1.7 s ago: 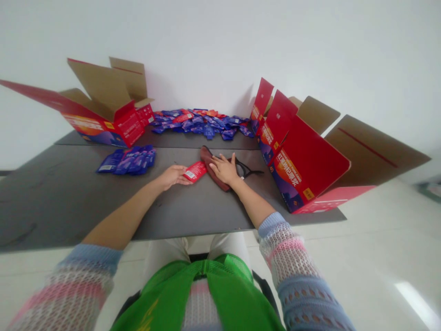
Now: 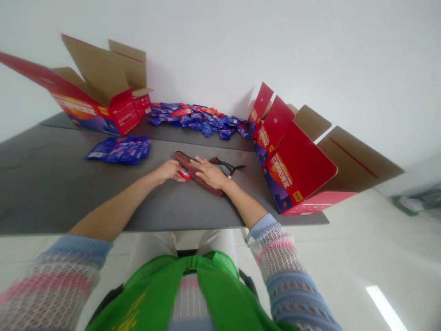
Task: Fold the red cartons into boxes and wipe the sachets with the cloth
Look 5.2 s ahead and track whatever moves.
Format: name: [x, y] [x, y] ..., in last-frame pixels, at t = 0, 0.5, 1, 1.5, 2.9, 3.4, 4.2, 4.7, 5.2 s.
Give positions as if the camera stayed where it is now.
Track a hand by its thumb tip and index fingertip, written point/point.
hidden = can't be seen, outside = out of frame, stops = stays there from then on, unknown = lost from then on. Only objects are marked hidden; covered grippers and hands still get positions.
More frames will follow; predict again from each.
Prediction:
reddish-brown cloth with black trim: [203, 174] [207, 172] [210, 170] [210, 170] [209, 171] [213, 176] [214, 160] [205, 165] [190, 183]
red sachet: [185, 173] [186, 172] [146, 150] [113, 148] [100, 162] stops
blue sachet: [207, 131] [207, 131] [207, 131] [207, 131] [207, 131] [209, 127] [175, 149] [177, 181] [178, 180]
left hand: [186, 170]/[188, 170] [189, 169]/[187, 172] [140, 154]/[140, 155] [109, 164]/[106, 155] unknown
right hand: [195, 174]/[187, 164] [196, 173]/[190, 162] [197, 170]/[196, 161] [198, 171]/[197, 161] [197, 172]/[196, 163] [197, 173]/[196, 164] [217, 153]/[214, 150] [207, 158]/[203, 154] [179, 194]/[172, 179]

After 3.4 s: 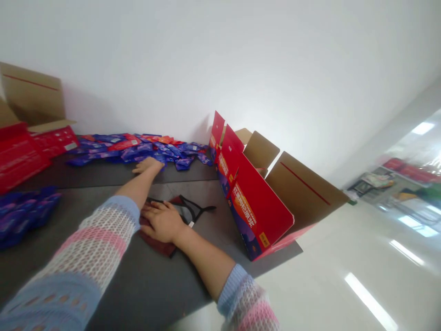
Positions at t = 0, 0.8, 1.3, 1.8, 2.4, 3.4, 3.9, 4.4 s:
reddish-brown cloth with black trim: [165, 225] [162, 204] [148, 217] [120, 254] [133, 239] [115, 253] [146, 229] [116, 252]
blue sachet: [158, 161] [101, 201] [102, 251] [112, 243] [106, 246] [106, 248] [108, 245] hidden
left hand: [173, 160]/[170, 166] [97, 209]/[93, 204] [89, 272]/[122, 226] [94, 279]/[108, 228] [90, 281]/[104, 217] [90, 283]/[111, 219] [92, 282]/[108, 216] unknown
right hand: [138, 228]/[138, 214] [165, 196]/[162, 191] [147, 208]/[145, 201] [96, 282]/[84, 257] [120, 242]/[107, 228] [104, 266]/[89, 249] [130, 239]/[123, 224] [101, 282]/[85, 262]

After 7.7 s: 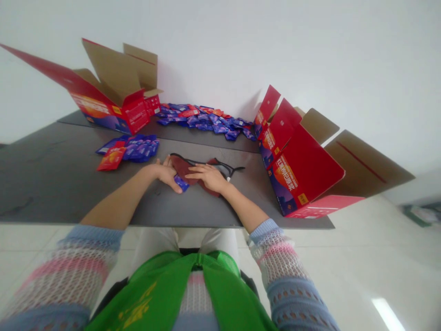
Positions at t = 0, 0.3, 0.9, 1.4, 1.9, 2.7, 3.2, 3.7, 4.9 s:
reddish-brown cloth with black trim: [197, 173] [217, 168] [201, 171] [203, 175] [205, 174] [214, 176] [231, 169] [209, 176] [223, 172]
blue sachet: [182, 183] [198, 170] hidden hidden hidden [198, 174] [204, 168] [211, 163] [200, 168]
left hand: [179, 192]/[184, 167] [194, 178]/[193, 174] unknown
right hand: [201, 176]/[186, 176] [213, 167]/[203, 159] [197, 174]/[188, 162] [197, 175]/[192, 160] [200, 168]/[199, 162] [206, 174]/[196, 167] [228, 170]/[216, 162] [202, 177]/[194, 167] [211, 168]/[209, 158]

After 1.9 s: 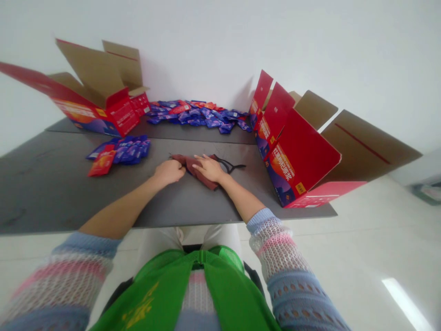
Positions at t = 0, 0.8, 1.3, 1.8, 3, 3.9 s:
reddish-brown cloth with black trim: [199, 171] [209, 172] [226, 164] [204, 172] [218, 167] [223, 165]
blue sachet: hidden [192, 172] [198, 165] [204, 159] [193, 165] [199, 163]
left hand: [184, 169]/[182, 176] [183, 174]/[186, 176] [188, 177]/[190, 168] [192, 177]/[194, 173] [190, 175]/[191, 171] [187, 169]/[188, 169]
right hand: [193, 165]/[192, 159] [201, 171]/[189, 165] [223, 164]/[210, 158] [196, 174]/[187, 164] [205, 164]/[202, 154] [208, 161]/[209, 151]

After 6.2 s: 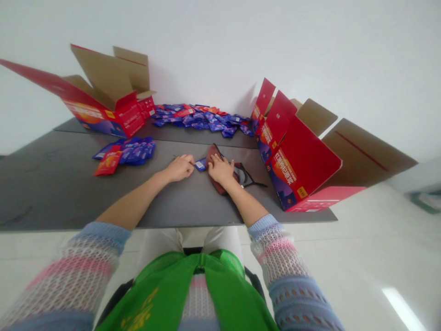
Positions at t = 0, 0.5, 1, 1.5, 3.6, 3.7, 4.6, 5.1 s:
reddish-brown cloth with black trim: [223, 171] [224, 169] [219, 168] [223, 168] [220, 169] [220, 173] [215, 170] [212, 174]
blue sachet: [201, 165] [201, 163] [201, 163] [201, 163] [198, 157] [198, 159] [202, 174] [204, 172]
right hand: [209, 163]/[211, 155] [208, 171]/[208, 157] [204, 169]/[204, 156] [208, 167]/[209, 155] [206, 172]/[203, 159] [207, 177]/[202, 163] [202, 171]/[199, 162] [200, 177]/[196, 163]

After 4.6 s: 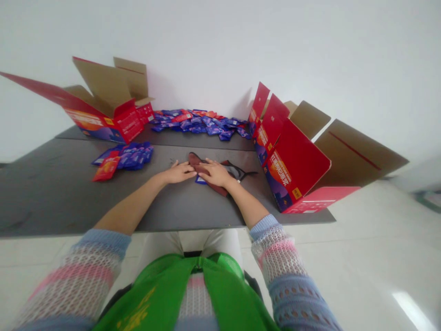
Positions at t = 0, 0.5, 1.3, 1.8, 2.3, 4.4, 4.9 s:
reddish-brown cloth with black trim: [212, 174] [209, 178] [224, 171] [220, 171] [214, 164] [212, 172] [211, 172]
blue sachet: [200, 178] [201, 176] [204, 173] [202, 176] [206, 169] [122, 156] [129, 154]
left hand: [197, 175]/[198, 175] [200, 177]/[195, 177] [196, 179]/[199, 171] [197, 184]/[198, 173] [204, 173]/[200, 171] [115, 161]/[111, 159] [131, 159]/[128, 155]
right hand: [199, 175]/[196, 167] [197, 181]/[193, 167] [212, 164]/[210, 157] [205, 169]/[204, 163] [211, 156]/[210, 151] [200, 169]/[201, 161] [199, 169]/[200, 162]

